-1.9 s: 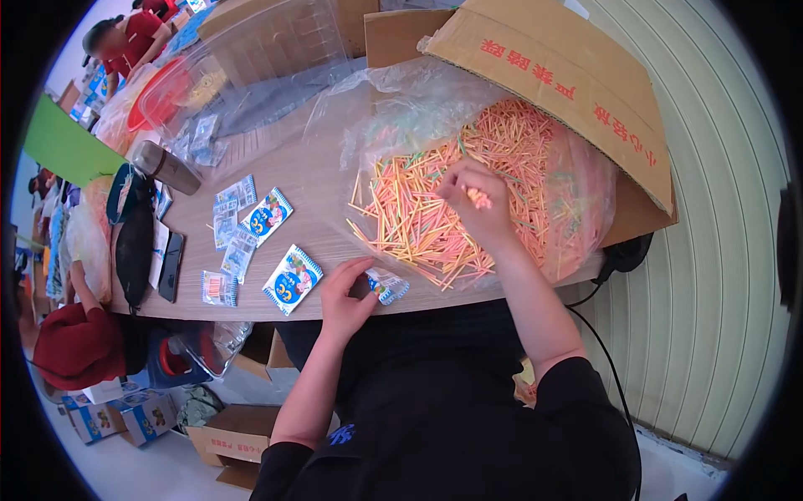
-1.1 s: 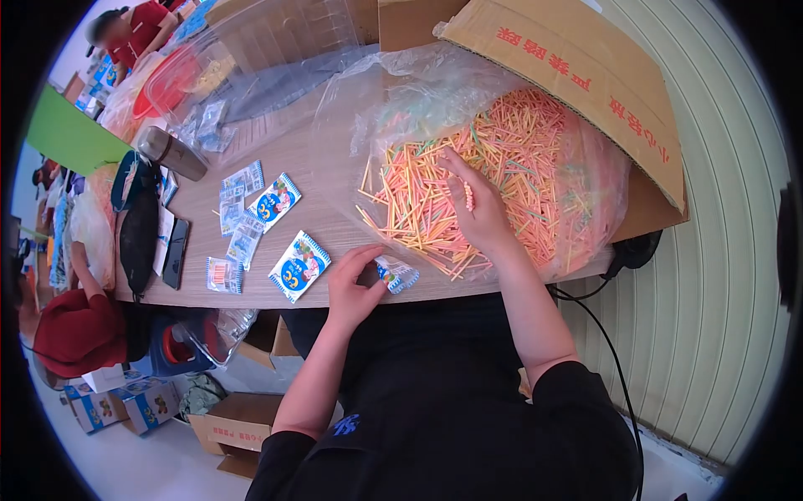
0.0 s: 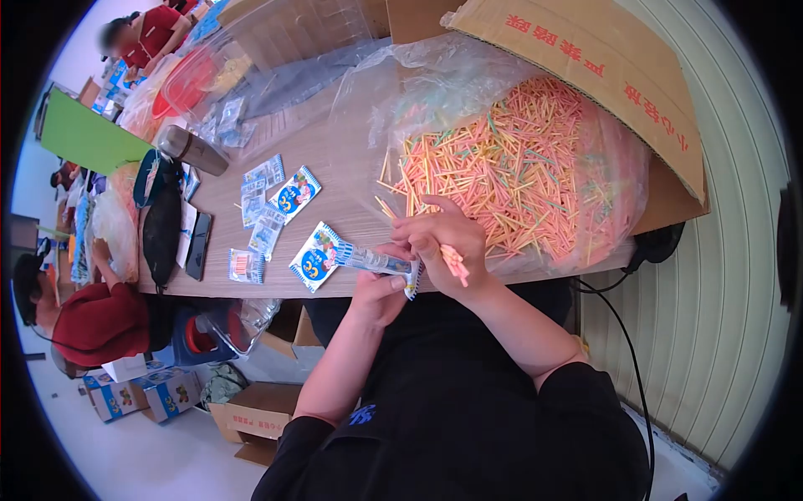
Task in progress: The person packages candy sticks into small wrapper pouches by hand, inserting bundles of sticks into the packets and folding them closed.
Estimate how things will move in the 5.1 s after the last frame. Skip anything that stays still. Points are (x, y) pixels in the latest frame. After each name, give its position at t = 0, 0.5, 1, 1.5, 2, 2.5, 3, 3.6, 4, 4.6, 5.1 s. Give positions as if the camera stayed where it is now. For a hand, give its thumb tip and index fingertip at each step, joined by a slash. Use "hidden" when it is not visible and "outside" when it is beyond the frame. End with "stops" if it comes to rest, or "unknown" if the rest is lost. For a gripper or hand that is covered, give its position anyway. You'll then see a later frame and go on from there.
blue and white candy pouch: (374, 262) (360, 281) (476, 349) (463, 334) (389, 290) (402, 274) (400, 274) (405, 270) (404, 266) (400, 268) (388, 289)
bundle of candy sticks: (454, 263) (439, 276) (440, 247) (438, 246) (457, 263) (464, 268) (460, 273) (438, 254) (403, 268) (396, 272) (383, 289)
left hand: (401, 286)/(404, 255) (371, 306)/(389, 274) (444, 334)/(438, 318) (425, 324)/(434, 309) (405, 293)/(396, 268) (401, 274)/(394, 252) (402, 277)/(392, 254) (398, 279)/(391, 255) (401, 282)/(392, 259) (415, 285)/(400, 260) (405, 294)/(401, 272)
right hand: (406, 239)/(405, 234) (395, 245)/(400, 241) (408, 215)/(413, 215) (407, 225)/(422, 232) (419, 229)/(422, 239) (422, 232)/(427, 242) (418, 238)/(423, 248) (407, 234)/(378, 255) (370, 275)/(366, 247) (408, 274)/(407, 244) (415, 285)/(397, 264)

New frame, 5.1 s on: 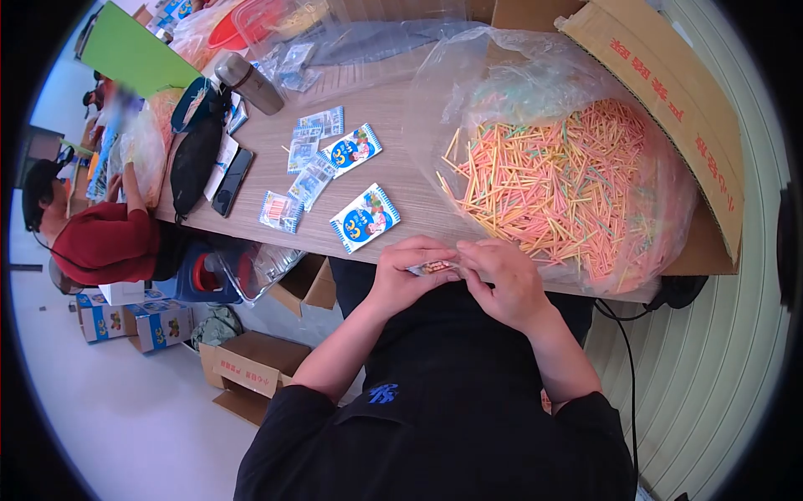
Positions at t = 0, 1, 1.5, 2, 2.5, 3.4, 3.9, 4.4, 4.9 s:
blue and white candy pouch: (435, 267) (280, 204) (282, 215) stops
blue and white candy pouch: (365, 218) (365, 218) (365, 218) (366, 212) (371, 207) (472, 244) (478, 262) (479, 266) (470, 282)
left hand: (452, 277)/(454, 253) (302, 217)/(290, 198) (312, 222)/(302, 202) (376, 239)/(369, 221) (376, 225)/(378, 209) (466, 258)/(466, 243) (471, 268)/(479, 252) (471, 269)/(475, 254) (459, 287)/(472, 266)
right hand: (468, 269)/(464, 243) (452, 279)/(454, 258) (452, 277)/(455, 258) (453, 279)/(454, 260) (454, 281)/(458, 258) (489, 276)/(500, 261) (492, 273)/(495, 263) (485, 295)/(490, 279) (470, 313)/(479, 297)

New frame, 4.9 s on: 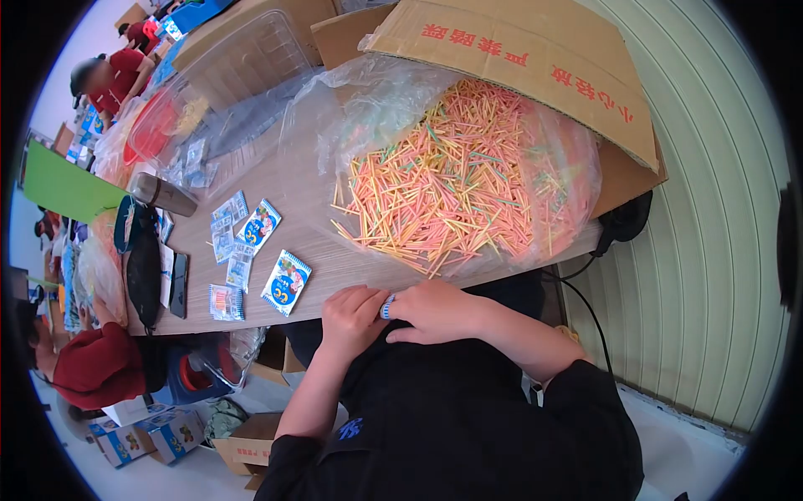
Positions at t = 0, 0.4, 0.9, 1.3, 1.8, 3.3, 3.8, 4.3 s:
blue and white candy pouch: (386, 307) (383, 294) (365, 270) (366, 271) (366, 270) (366, 271) (347, 248) (342, 246)
bundle of candy sticks: hidden hidden hidden hidden hidden (456, 127) (422, 178) (411, 196)
left hand: (381, 315)/(382, 292) (373, 300)/(369, 272) (368, 282)/(356, 259) (369, 283)/(358, 261) (368, 283)/(358, 262) (371, 285)/(360, 263) (374, 260)/(374, 238) (362, 252)/(368, 233)
right hand: (392, 335)/(397, 318) (397, 325)/(399, 306) (486, 143)/(488, 126) (582, 53)/(569, 44) (539, 66)/(557, 47) (440, 117)/(445, 146) (399, 162)/(396, 198) (366, 189)/(381, 201)

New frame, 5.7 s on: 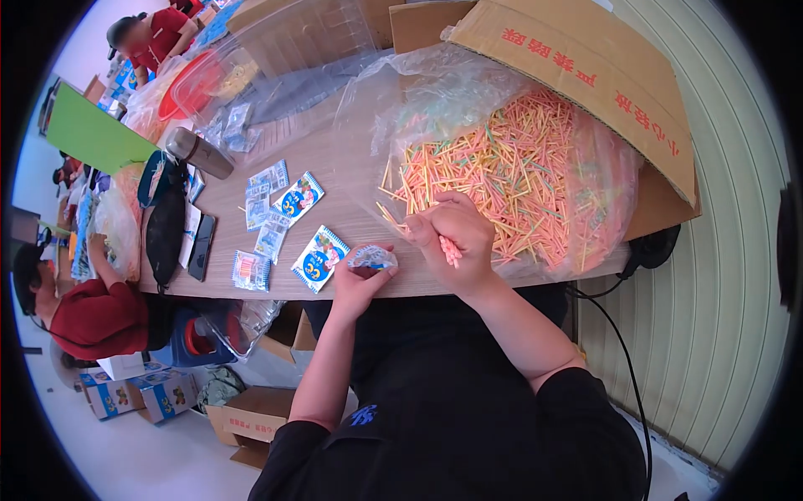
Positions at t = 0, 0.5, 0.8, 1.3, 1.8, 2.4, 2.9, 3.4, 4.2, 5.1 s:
blue and white candy pouch: (371, 261) (386, 264) (386, 264) (389, 265) (399, 264) (393, 269) (399, 265) stops
bundle of candy sticks: (450, 250) (452, 251) (452, 253) (453, 257) (428, 226) (409, 245) (402, 265) stops
small pinch of candy sticks: hidden hidden hidden hidden hidden hidden hidden (495, 187) (492, 176) (403, 250)
right hand: (411, 221)/(415, 228) (411, 219)/(417, 233) (409, 221)/(425, 237) (413, 225)/(421, 238) (400, 213)/(415, 253) (379, 236)/(379, 256) (423, 223)/(420, 221) (491, 189)/(501, 186) (489, 186)/(495, 194) (401, 260)/(396, 246)

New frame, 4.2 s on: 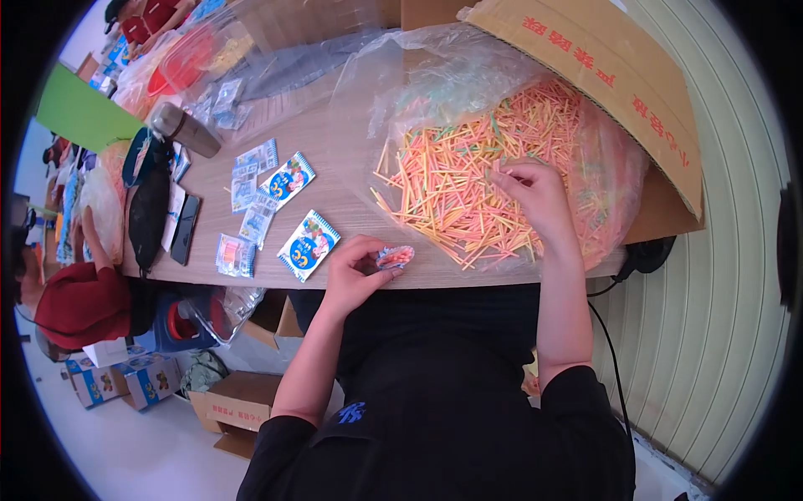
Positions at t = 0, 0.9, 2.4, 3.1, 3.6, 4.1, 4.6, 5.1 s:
blue and white candy pouch: (394, 258) (394, 257) (387, 274) (391, 279) (393, 285) (222, 250) (232, 254) (230, 252)
small pinch of candy sticks: (497, 168) (400, 242) hidden hidden hidden hidden hidden hidden
left hand: (395, 273)/(391, 250) (397, 272)/(392, 249) (401, 275)/(398, 257) (399, 285)/(397, 264) (403, 287)/(402, 271) (239, 247)/(234, 236) (248, 260)/(236, 249) (251, 262)/(235, 245)
right hand: (493, 179)/(499, 187) (397, 253)/(393, 237) (418, 276)/(419, 270) (422, 275)/(420, 263) (424, 279)/(420, 262) (427, 264)/(425, 256) stops

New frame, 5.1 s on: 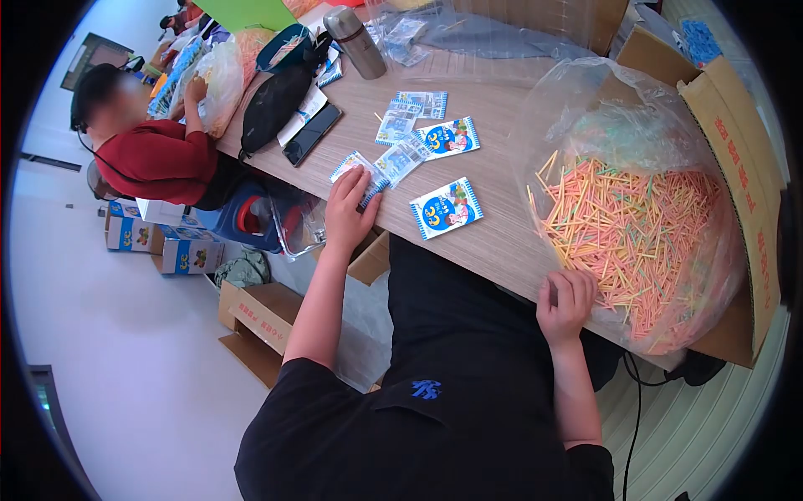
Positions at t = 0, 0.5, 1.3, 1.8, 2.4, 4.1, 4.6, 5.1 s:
blue and white candy pouch: (360, 177) (364, 179) (362, 187) (361, 195) (359, 204) (352, 171) (350, 178) (355, 179)
left hand: (377, 196)/(369, 172) (376, 195)/(363, 155) (341, 198)/(370, 167) (338, 203)/(367, 172) (341, 210)/(374, 184) (357, 188)/(332, 148) (328, 188)/(358, 154) (339, 193)/(368, 156)

